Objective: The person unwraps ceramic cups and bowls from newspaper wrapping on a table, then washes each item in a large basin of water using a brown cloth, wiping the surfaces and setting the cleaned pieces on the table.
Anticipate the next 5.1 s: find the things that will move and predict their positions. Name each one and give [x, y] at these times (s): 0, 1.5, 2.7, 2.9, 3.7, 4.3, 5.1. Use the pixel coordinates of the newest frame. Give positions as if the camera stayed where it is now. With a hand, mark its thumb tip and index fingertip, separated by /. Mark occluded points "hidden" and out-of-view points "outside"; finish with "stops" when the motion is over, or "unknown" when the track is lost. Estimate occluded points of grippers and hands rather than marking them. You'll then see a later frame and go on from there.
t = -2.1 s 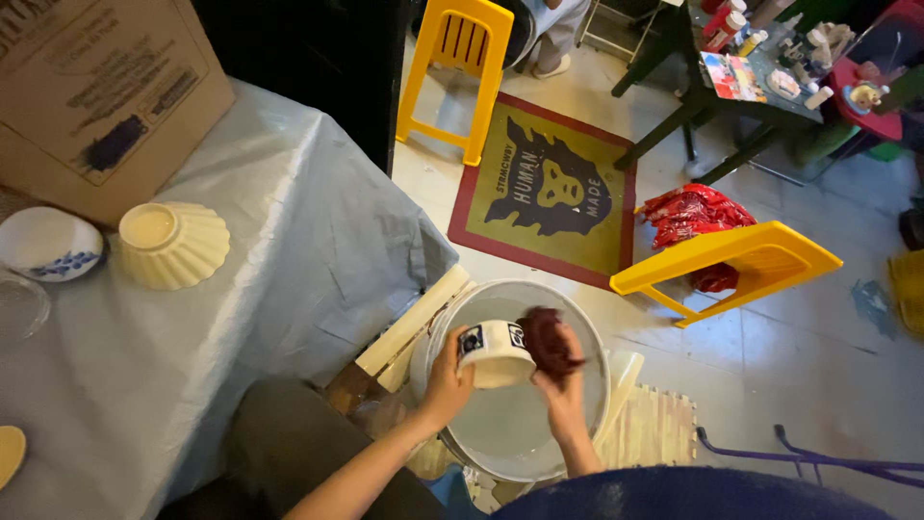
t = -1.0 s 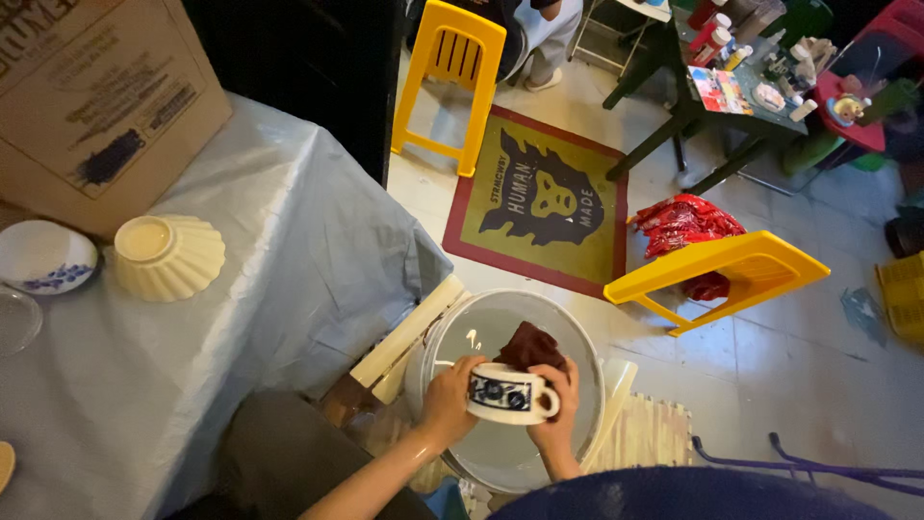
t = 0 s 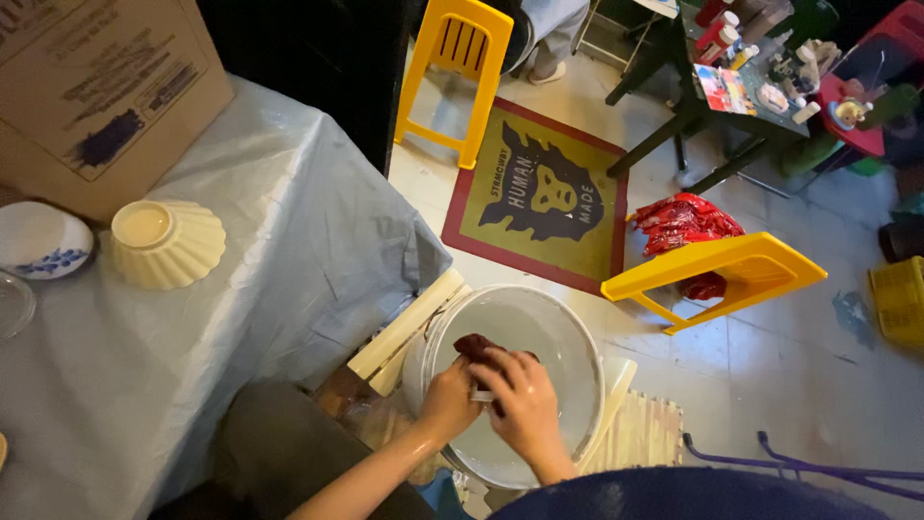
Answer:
two-handled white cup with blue pattern: [484, 387] [500, 366] [490, 354] [489, 355] [484, 365] [488, 371] [530, 363]
brown cloth: [481, 351] [578, 368] [500, 368] [482, 372] [576, 372] [527, 373] [583, 368]
left hand: [480, 389]/[481, 363] [475, 376]/[467, 334] [473, 381]/[459, 335] [469, 383]/[458, 335] [458, 369]/[454, 333] [467, 388]/[483, 347] [498, 398]/[488, 348]
right hand: [494, 399]/[476, 365] [581, 398]/[608, 373] [495, 377]/[504, 345] [485, 391]/[490, 349] [612, 368]/[591, 344] [523, 390]/[531, 349] [555, 360]/[593, 344]

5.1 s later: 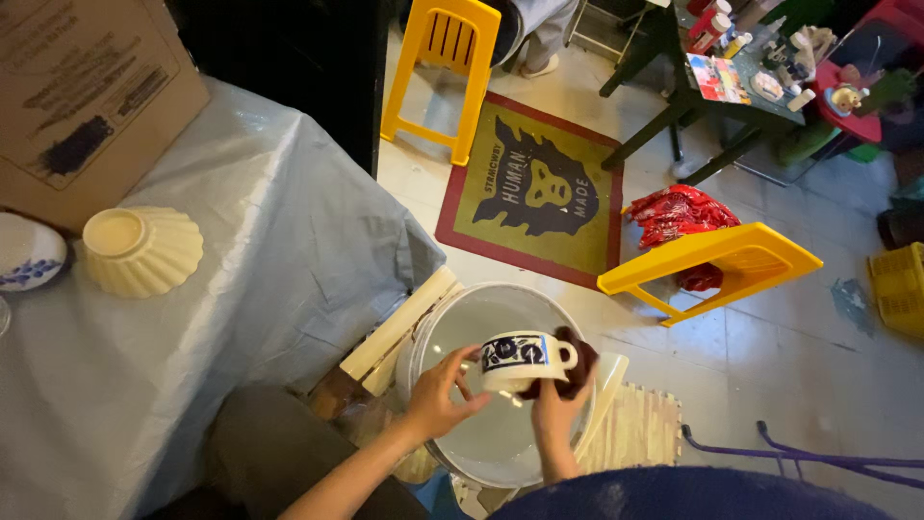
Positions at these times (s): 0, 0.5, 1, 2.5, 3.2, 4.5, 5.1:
two-handled white cup with blue pattern: [521, 361] [513, 377] [490, 358] [302, 347] [69, 368] [53, 380] [53, 380]
brown cloth: [575, 365] [550, 408] [515, 401] [520, 364] [468, 335] [498, 378] [488, 354]
left hand: [488, 398]/[478, 347] [472, 350]/[502, 356] [472, 358]/[489, 321] [336, 401]/[345, 345] [147, 390]/[141, 322] [506, 419]/[498, 412] [470, 348]/[468, 349]
right hand: [547, 358]/[585, 341] [542, 393]/[562, 401] [511, 385]/[526, 374] [518, 350]/[533, 336] [458, 322]/[483, 287] [500, 399]/[504, 393] [482, 366]/[486, 337]

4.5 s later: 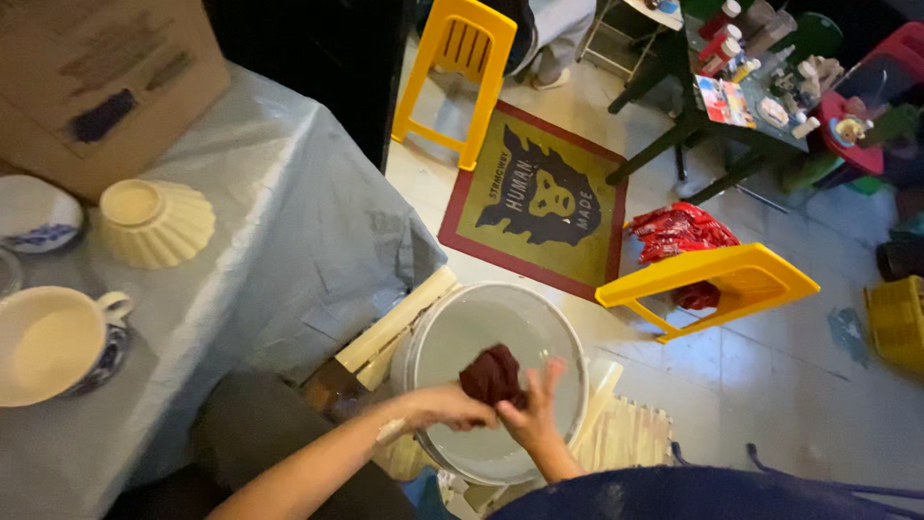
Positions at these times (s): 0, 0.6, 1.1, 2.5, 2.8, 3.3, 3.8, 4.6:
two-handled white cup with blue pattern: [55, 344] [55, 344] [55, 344] [55, 344] [55, 344] [55, 344] [91, 346] [433, 367]
brown cloth: [492, 377] [485, 353] [487, 369] [401, 381] [411, 391] [409, 390] [416, 385] [467, 407]
left hand: [498, 419]/[490, 412] [466, 346]/[464, 348] [486, 351]/[482, 343] [400, 392]/[394, 391] [410, 386]/[420, 381] [281, 385]/[269, 360] [177, 367]/[155, 361] [389, 325]/[424, 332]
right hand: [494, 397]/[498, 390] [477, 364]/[484, 336] [465, 384]/[479, 384] [418, 436]/[408, 397] [421, 428]/[447, 422] [415, 402]/[434, 371] [431, 387]/[441, 367] [481, 387]/[470, 331]

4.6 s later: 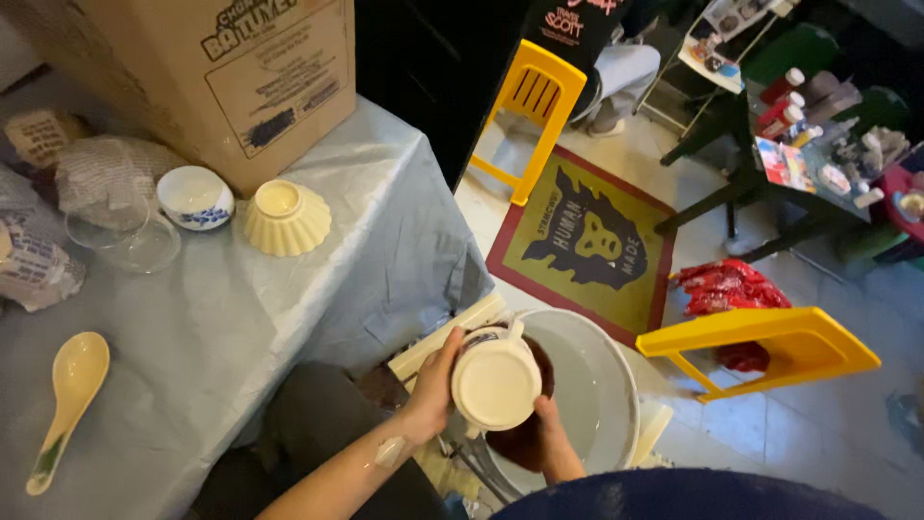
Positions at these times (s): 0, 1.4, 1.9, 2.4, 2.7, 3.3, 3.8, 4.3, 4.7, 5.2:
two-handled white cup with blue pattern: [495, 378] [284, 317] [208, 295] [211, 294] [212, 303] [215, 293] [229, 267] [203, 283] stops
brown cloth: [528, 419] [536, 357] [502, 277] [466, 339] [484, 346] [492, 340] hidden hidden hidden hidden
yellow ceramic spoon: [72, 400] [72, 400] [72, 400] [72, 400] [72, 400] [72, 400] [72, 400] [72, 400] [72, 400] [98, 381]
left hand: [453, 335]/[483, 347] [321, 349]/[254, 279] [256, 313]/[155, 255] [260, 315]/[173, 258] [261, 327]/[185, 268] [234, 323]/[220, 289] [256, 288]/[236, 258] outside outside [159, 409]/[115, 388]
right hand: [543, 402]/[530, 350] [525, 382]/[534, 347] [516, 333]/[498, 288] [467, 326]/[478, 322] [465, 328]/[477, 322] [366, 357]/[356, 336] [331, 347]/[317, 324] [105, 422]/[88, 415] outside outside

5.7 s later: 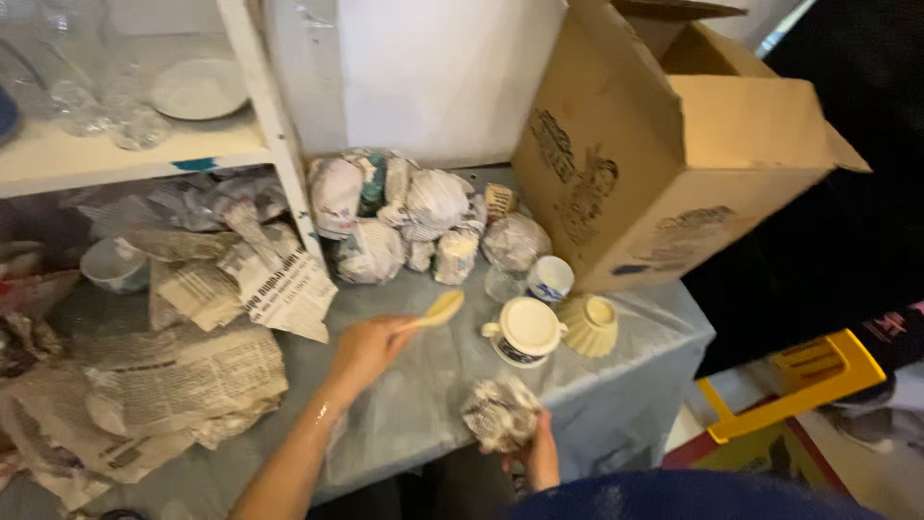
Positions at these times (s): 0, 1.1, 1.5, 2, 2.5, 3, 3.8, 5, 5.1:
yellow ceramic spoon: [435, 312] [427, 302] [419, 299] stops
crumpled newspaper wrapping: [501, 413] [409, 387] [407, 386] [420, 342] [431, 359] [423, 355] [394, 336] [430, 363] [436, 367]
left hand: [415, 333]/[420, 318] [391, 329]/[396, 315] [409, 340]/[406, 318] [421, 354]/[406, 319] [431, 373]/[424, 340] [426, 366]/[428, 335] [381, 308]/[392, 307] [429, 358]/[422, 321] [428, 356]/[436, 330]
right hand: [543, 403]/[503, 396] [505, 351]/[521, 327] [411, 414]/[423, 385] [435, 358]/[442, 330] [448, 361]/[452, 354] [443, 343]/[444, 326] [433, 361]/[439, 360] [452, 349]/[453, 346] [458, 348]/[458, 351]

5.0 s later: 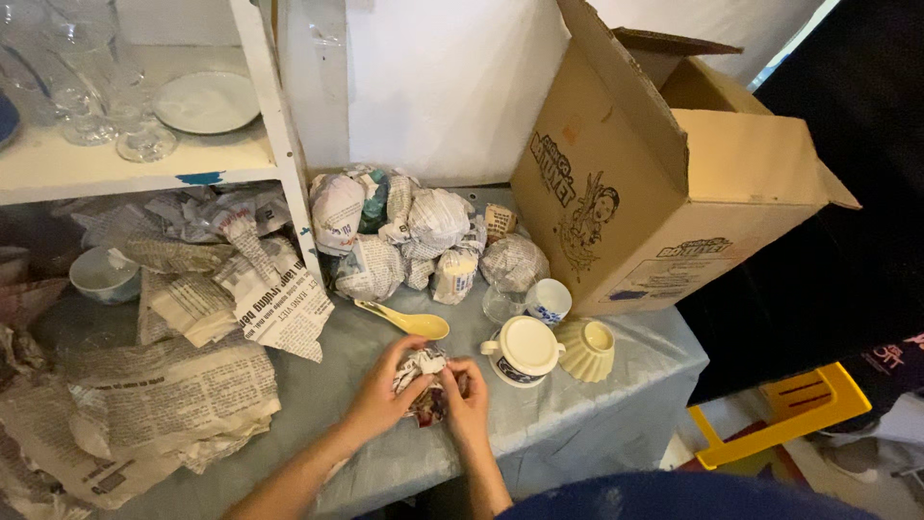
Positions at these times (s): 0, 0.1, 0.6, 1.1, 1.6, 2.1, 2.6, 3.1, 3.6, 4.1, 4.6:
crumpled newspaper wrapping: [423, 383] [429, 387] [427, 370] [412, 362] [416, 370] [412, 355] [416, 356] [399, 343] [364, 315] [381, 333] [398, 336]
small white saucer: hidden hidden hidden hidden hidden hidden hidden [425, 384] [462, 393] [451, 411] [451, 411]
left hand: [423, 378]/[417, 340] [422, 376]/[431, 350] [387, 338]/[394, 320] [365, 331]/[381, 310] [400, 353]/[399, 327] [375, 329]/[381, 314] [376, 326]/[386, 321] [359, 328]/[358, 311] [303, 313]/[301, 299] [343, 318]/[340, 304] [386, 354]/[365, 321]
right hand: [446, 370]/[448, 366] [452, 369]/[452, 371] [491, 364]/[485, 369] [481, 376]/[492, 373] [456, 381]/[457, 363] [434, 391]/[440, 384] [435, 385]/[440, 376] [455, 381]/[459, 363] [493, 401]/[496, 382] [528, 406]/[527, 389] [418, 366]/[446, 321]

